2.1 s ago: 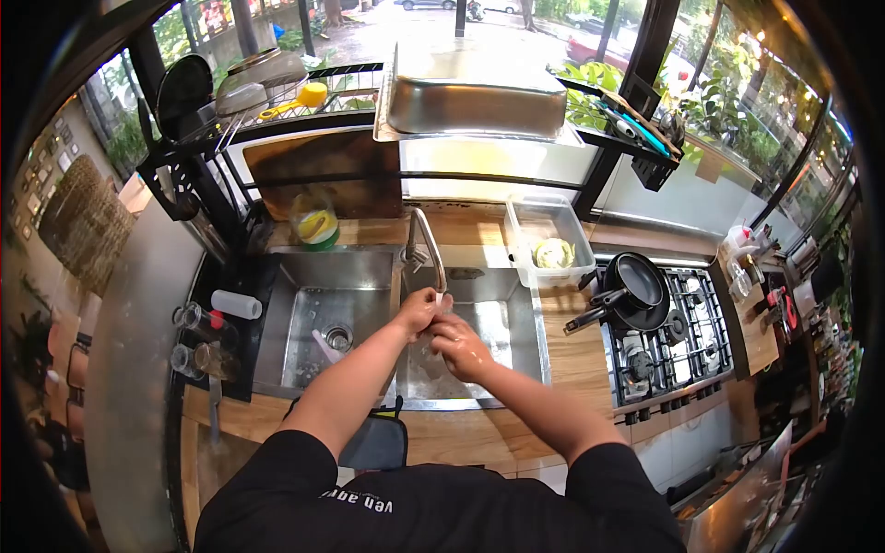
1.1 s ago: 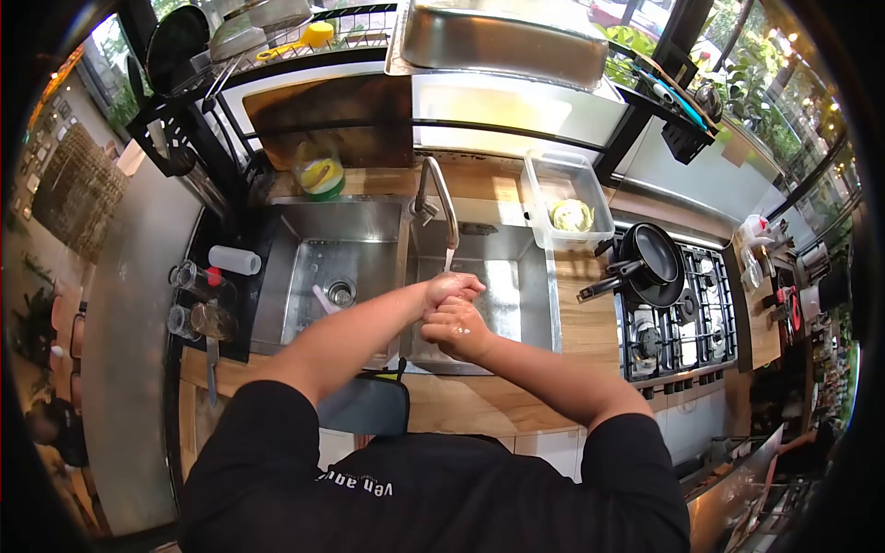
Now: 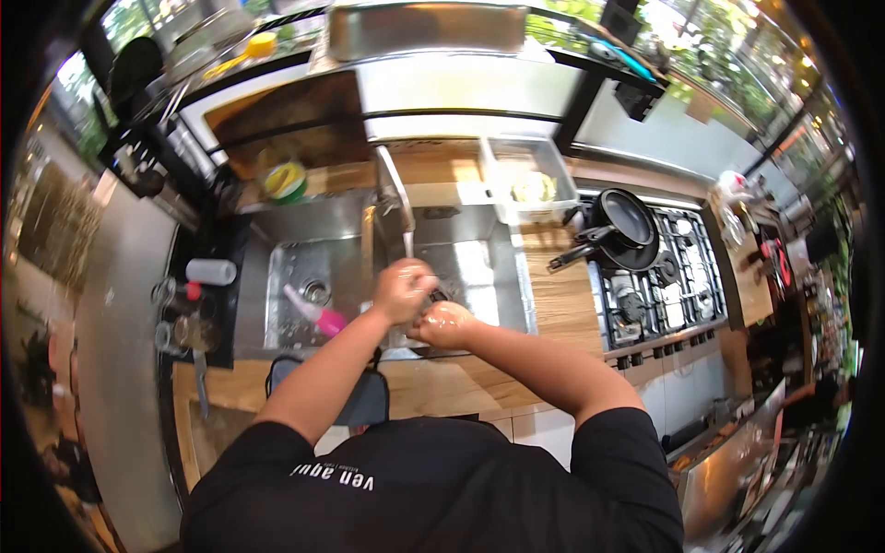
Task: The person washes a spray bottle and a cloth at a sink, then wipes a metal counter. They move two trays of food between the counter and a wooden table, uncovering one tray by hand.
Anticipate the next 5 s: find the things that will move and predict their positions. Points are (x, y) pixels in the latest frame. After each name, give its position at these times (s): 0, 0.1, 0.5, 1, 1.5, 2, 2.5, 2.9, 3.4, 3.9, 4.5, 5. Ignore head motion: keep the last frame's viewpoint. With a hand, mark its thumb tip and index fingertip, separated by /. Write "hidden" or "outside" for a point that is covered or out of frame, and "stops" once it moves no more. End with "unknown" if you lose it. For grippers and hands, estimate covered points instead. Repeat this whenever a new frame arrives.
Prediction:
dark gray-brown cloth: (434, 300) (459, 297) (451, 301) (440, 308) (428, 314) (401, 350) (412, 369) (366, 482) outside outside outside outside
pink spray bottle: (319, 315) (319, 315) (319, 315) (319, 315) (319, 315) (319, 315) (320, 329) (311, 504) outside outside outside outside
left hand: (434, 277)/(429, 275) (389, 254)/(387, 246) (389, 214)/(393, 206) (393, 198)/(397, 191) (404, 261)/(400, 249) (298, 329)/(254, 318) (289, 276)/(285, 278) (263, 489)/(256, 483) outside outside outside outside
right hand: (429, 332)/(427, 330) (440, 338)/(438, 335) (480, 358)/(473, 352) (430, 336)/(415, 323) (420, 301)/(425, 285) (393, 330)/(397, 320) (390, 335)/(387, 328) (330, 464)/(324, 460) outside outside outside outside

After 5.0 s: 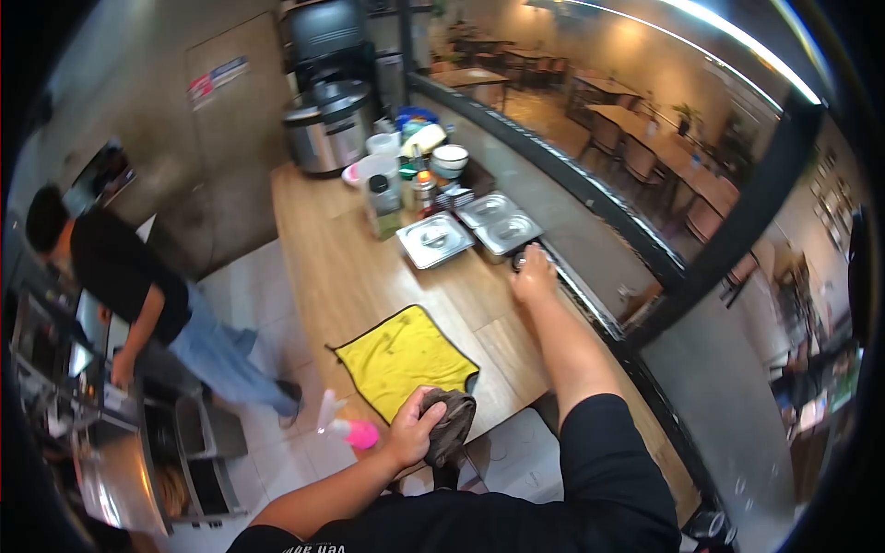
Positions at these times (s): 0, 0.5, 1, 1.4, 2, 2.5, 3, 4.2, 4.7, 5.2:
dark gray-brown cloth: (448, 423) (446, 430) (456, 444) (466, 447) (469, 436) (466, 438) (465, 432) stops
frosted sliding hatch panel: (608, 270) (608, 270) (608, 270) (608, 270) (604, 266) (558, 223) stops
left hand: (444, 402)/(446, 394) (445, 409)/(448, 403) (458, 405)/(460, 411) (478, 405)/(476, 417) (478, 413)/(477, 417) (463, 411)/(466, 408) (477, 418)/(469, 399) stops
right hand: (513, 272)/(533, 242) (517, 275)/(528, 259) (463, 424)/(463, 427) (494, 424)/(485, 407) (587, 289)/(626, 288) (476, 428)/(476, 408) (476, 416)/(482, 411) stops

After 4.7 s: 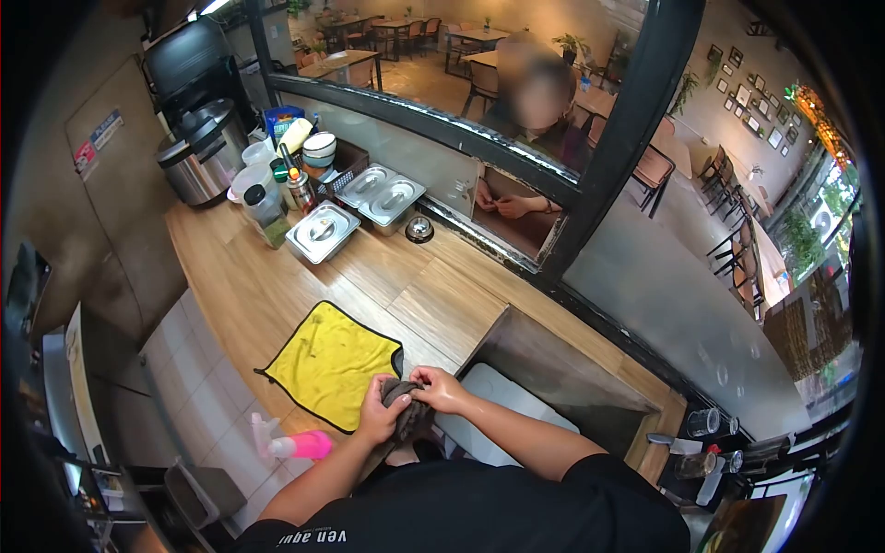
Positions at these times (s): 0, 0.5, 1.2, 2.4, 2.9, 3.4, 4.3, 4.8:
dark gray-brown cloth: (407, 408) (405, 408) (403, 406) (409, 405) (411, 389) (411, 392) (409, 415) (409, 447)
left hand: (408, 393)/(395, 377) (407, 393)/(395, 376) (405, 393)/(394, 376) (410, 392)/(402, 376) (408, 388)/(395, 360) (406, 386)/(412, 383) (422, 433)/(411, 399) (388, 464)/(375, 461)
right hand: (410, 390)/(413, 383) (411, 389)/(413, 382) (408, 390)/(404, 382) (408, 387)/(411, 381) (423, 361)/(411, 366) (412, 359)/(407, 378) (403, 389)/(405, 406) (435, 431)/(437, 431)

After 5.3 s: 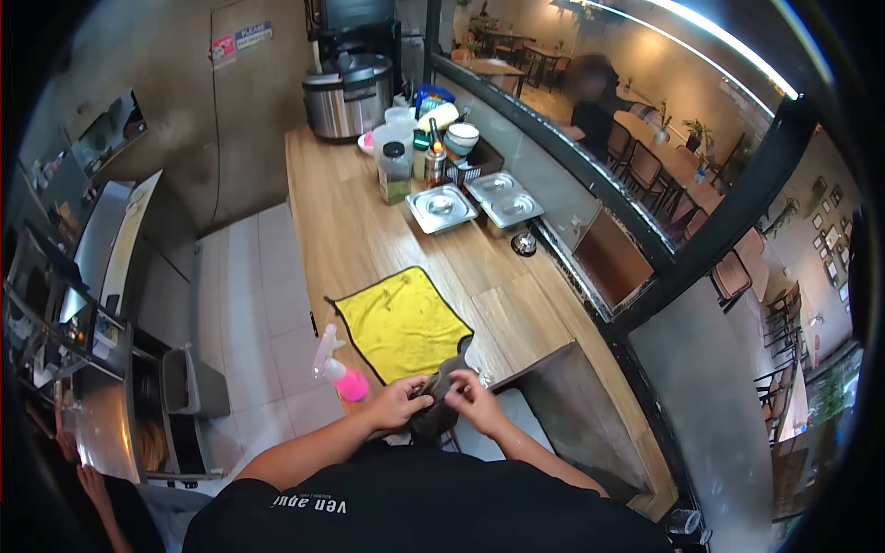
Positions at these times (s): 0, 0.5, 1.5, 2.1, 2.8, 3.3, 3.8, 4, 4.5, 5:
dark gray-brown cloth: (440, 397) (473, 364) (440, 368) (441, 400) (442, 395) (442, 396) (423, 422) (400, 425) (242, 516) (196, 544)
pink spray bottle: (342, 375) (342, 375) (342, 375) (342, 375) (342, 375) (342, 375) (342, 375) (340, 373) (249, 494) (184, 520)
small cream-white rag: hidden hidden hidden hidden (601, 234) (560, 286) (401, 377) hidden hidden hidden
left hand: (433, 396)/(443, 386) (428, 356)/(439, 349) (426, 348)/(453, 345) (435, 393)/(441, 384) (433, 392)/(440, 386) (433, 395)/(440, 386) (414, 423)/(425, 410) (374, 443)/(388, 435) (252, 537)/(231, 515) (204, 552)/(178, 538)
right hand: (445, 396)/(452, 375) (540, 355)/(510, 350) (487, 363)/(488, 343) (512, 353)/(514, 340) (549, 319)/(548, 314) (577, 266)/(561, 265) (402, 361)/(389, 355) (333, 386)/(332, 350) (245, 514)/(233, 499) (182, 534)/(179, 523)

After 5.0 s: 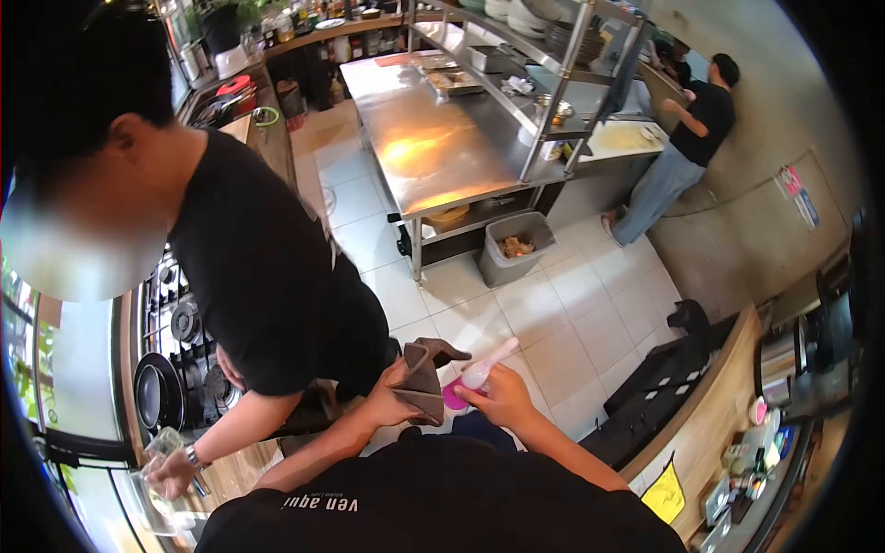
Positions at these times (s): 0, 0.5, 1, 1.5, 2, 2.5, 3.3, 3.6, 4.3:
dark gray-brown cloth: (425, 377) (435, 270) (400, 189) (339, 158) (335, 128) (405, 90) (427, 121) stops
pink spray bottle: (472, 379) (456, 241) (416, 166) (344, 130) (351, 113) (421, 87) (429, 109) stops
small cream-white rag: hidden (471, 249) (469, 197) (356, 151) (353, 138) (416, 122) (391, 135) (402, 144) (402, 144)
full metal tray of baked food: (436, 62) (436, 62) (436, 62) (436, 62) (436, 62) (436, 62) (430, 64) (429, 64) (399, 69)
partly served metal tray of baked food: (454, 83) (454, 83) (454, 83) (454, 83) (454, 83) (454, 83) (454, 83) (454, 83) (428, 86)
left hand: (434, 411)/(432, 361) (462, 262)/(453, 249) (419, 175)/(412, 165) (331, 141)/(333, 135) (328, 113)/(333, 110) (392, 69)/(399, 68) (423, 66)/(423, 69) (426, 63)/(422, 66) (381, 72)/(379, 75)
right hand: (458, 387)/(467, 374) (466, 241)/(462, 233) (460, 194)/(458, 172) (329, 129)/(332, 125) (343, 96)/(345, 95) (413, 78)/(417, 78) (401, 88)/(407, 86) (422, 76)/(424, 83) (409, 91)/(409, 96)

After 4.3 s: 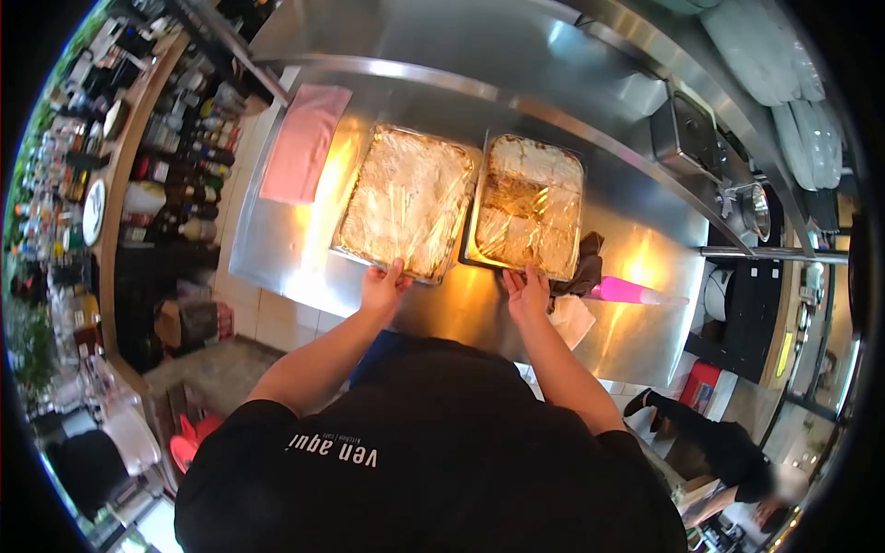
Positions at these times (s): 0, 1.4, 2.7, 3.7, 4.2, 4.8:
full metal tray of baked food: (407, 203) (499, 354) (482, 545) outside stops
partly served metal tray of baked food: (528, 206) (562, 232) (562, 232) (562, 232) (562, 232) (539, 240)
left hand: (398, 255)/(396, 260) (495, 287)/(484, 296) outside outside (539, 532)/(547, 535) (518, 252)/(519, 235)
right hand: (530, 258)/(529, 261) (549, 424)/(539, 418) outside outside outside (542, 337)/(537, 324)

